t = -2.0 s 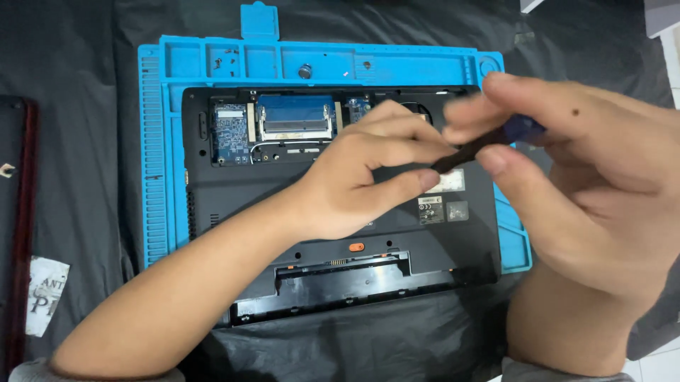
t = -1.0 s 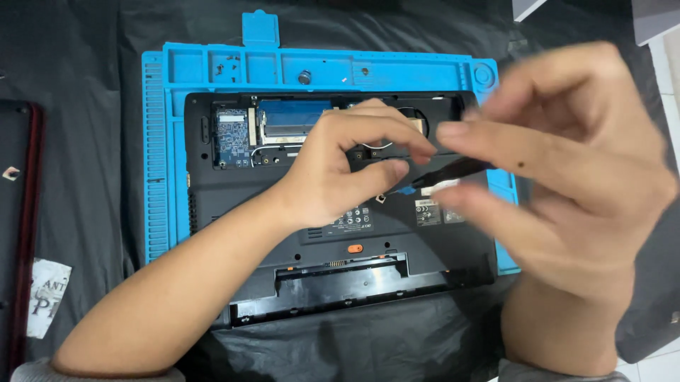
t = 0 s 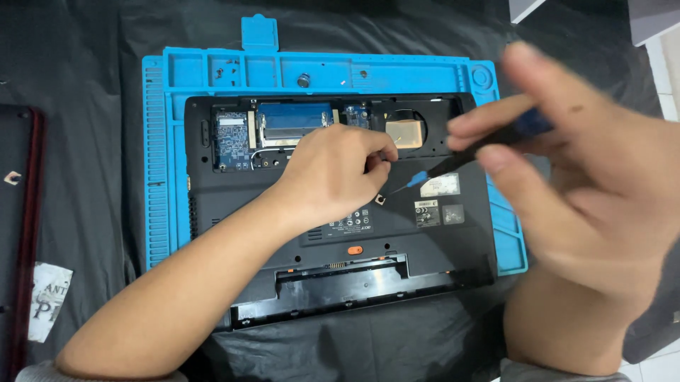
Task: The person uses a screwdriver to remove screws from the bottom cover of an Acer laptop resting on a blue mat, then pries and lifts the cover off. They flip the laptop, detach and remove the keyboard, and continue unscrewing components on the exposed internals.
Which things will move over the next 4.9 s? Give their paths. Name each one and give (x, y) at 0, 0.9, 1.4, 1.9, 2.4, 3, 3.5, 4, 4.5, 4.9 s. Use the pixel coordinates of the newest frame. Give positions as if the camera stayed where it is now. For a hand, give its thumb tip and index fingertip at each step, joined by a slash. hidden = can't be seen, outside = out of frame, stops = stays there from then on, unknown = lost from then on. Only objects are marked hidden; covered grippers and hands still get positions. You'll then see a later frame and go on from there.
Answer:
black screwdriver with blue cap: (457, 160) hidden hidden (485, 223) (329, 286) (185, 380) (148, 357) (170, 329) (146, 352) (148, 353)
left hand: (381, 170)/(388, 163) (352, 132)/(366, 120) (225, 31)/(225, 15) (296, 55)/(280, 53) (310, 41)/(298, 46) (321, 31)/(299, 28) (208, 139)/(245, 128) (172, 337)/(219, 307) (169, 367)/(176, 327) (177, 368)/(172, 328)

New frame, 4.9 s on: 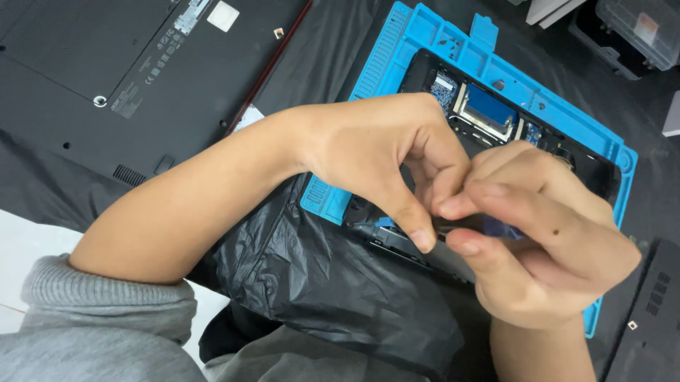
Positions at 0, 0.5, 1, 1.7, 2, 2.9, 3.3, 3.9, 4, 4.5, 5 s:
black screwdriver with blue cap: (440, 224) (440, 214) (432, 231) (424, 242) (422, 235) (426, 228) (431, 223) (428, 225) (424, 233) (429, 222) (423, 233)
left hand: (423, 249)/(429, 222) (423, 252)/(429, 207) (437, 172)/(437, 161) (407, 173)/(419, 147) (405, 174)/(420, 150) stops
right hand: (451, 228)/(479, 185) (444, 224)/(508, 156) (449, 225)/(520, 160) (436, 242)/(470, 202) (430, 241)/(480, 205) (415, 232)/(502, 162) (436, 230)/(530, 166) (441, 242)/(507, 174) (445, 243)/(491, 193) (438, 237)/(508, 188) (446, 231)/(512, 181)

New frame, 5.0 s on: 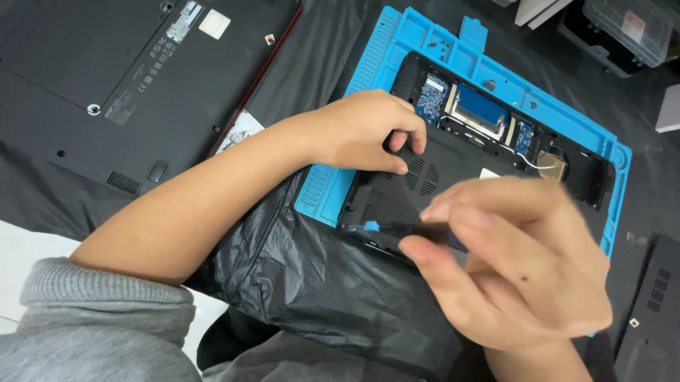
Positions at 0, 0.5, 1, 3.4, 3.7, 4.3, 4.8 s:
black screwdriver with blue cap: (412, 229) (420, 232) (426, 218) hidden hidden (628, 161) (552, 130)
left hand: (398, 176)/(414, 153) (398, 175)/(413, 152) (398, 174)/(412, 152) (455, 44)/(450, 40) (446, 46)/(444, 44) (454, 39)/(451, 37) (458, 50)/(444, 57)
right hand: (435, 227)/(495, 176) (438, 232)/(474, 194) (451, 224)/(486, 171) unknown

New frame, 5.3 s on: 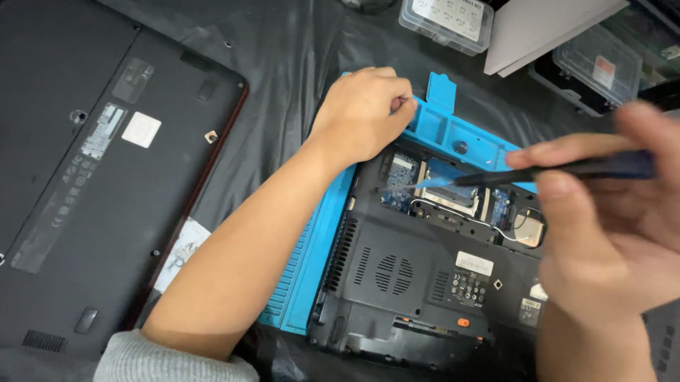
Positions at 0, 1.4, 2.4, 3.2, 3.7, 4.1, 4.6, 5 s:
black screwdriver with blue cap: (510, 176) (476, 175) (499, 167) (482, 148) (479, 147) (508, 169) (508, 168) (507, 156)
left hand: (412, 102)/(397, 111) (413, 101)/(399, 105) (449, 191)/(472, 186) (452, 196)/(450, 160) (449, 188)/(481, 171) (426, 60)/(418, 73) (398, 52)/(377, 81) (403, 55)/(377, 83)
right hand: (550, 187)/(612, 141) (466, 159)/(502, 105) (479, 174)/(515, 125) (480, 158)/(521, 91) (509, 138)/(544, 54) (494, 167)/(548, 87) (515, 148)/(589, 75) (482, 160)/(548, 67)

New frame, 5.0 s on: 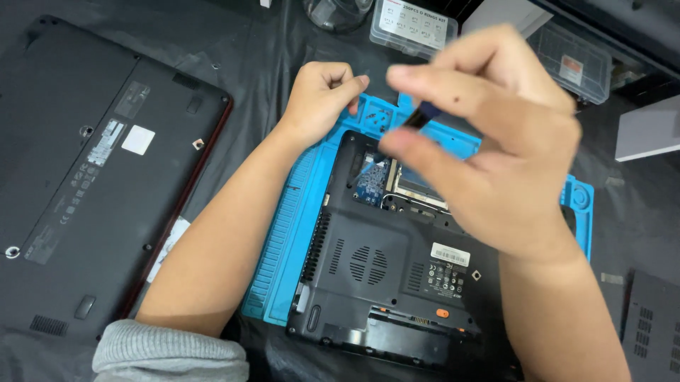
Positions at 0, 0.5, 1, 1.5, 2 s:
black screwdriver with blue cap: (406, 127) (394, 134) (386, 132) (406, 127) (466, 103)
right hand: (394, 136)/(410, 57) (403, 120)/(422, 45) (397, 129)/(413, 54) (397, 122)/(416, 64) (460, 103)/(478, 49)

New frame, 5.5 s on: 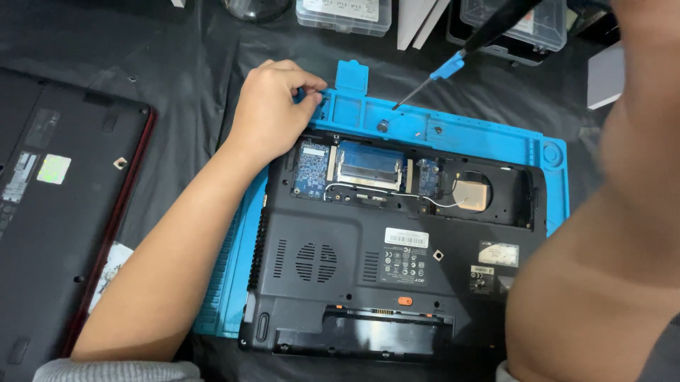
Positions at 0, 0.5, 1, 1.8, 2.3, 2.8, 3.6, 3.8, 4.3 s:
black screwdriver with blue cap: hidden hidden (657, 268) (557, 298) (555, 292) (569, 315) hidden hidden hidden
black Acer laptop with open service bay: (395, 249) (395, 249) (395, 249) (395, 249) (395, 249) (395, 249) (385, 242) stops
left hand: (317, 94)/(324, 84) (318, 100)/(318, 91) (314, 101)/(316, 95) (276, 116)/(283, 119) (283, 107)/(289, 113) (303, 85)/(306, 95) (318, 96)/(314, 110) (317, 90)/(314, 111) (318, 92)/(318, 120)

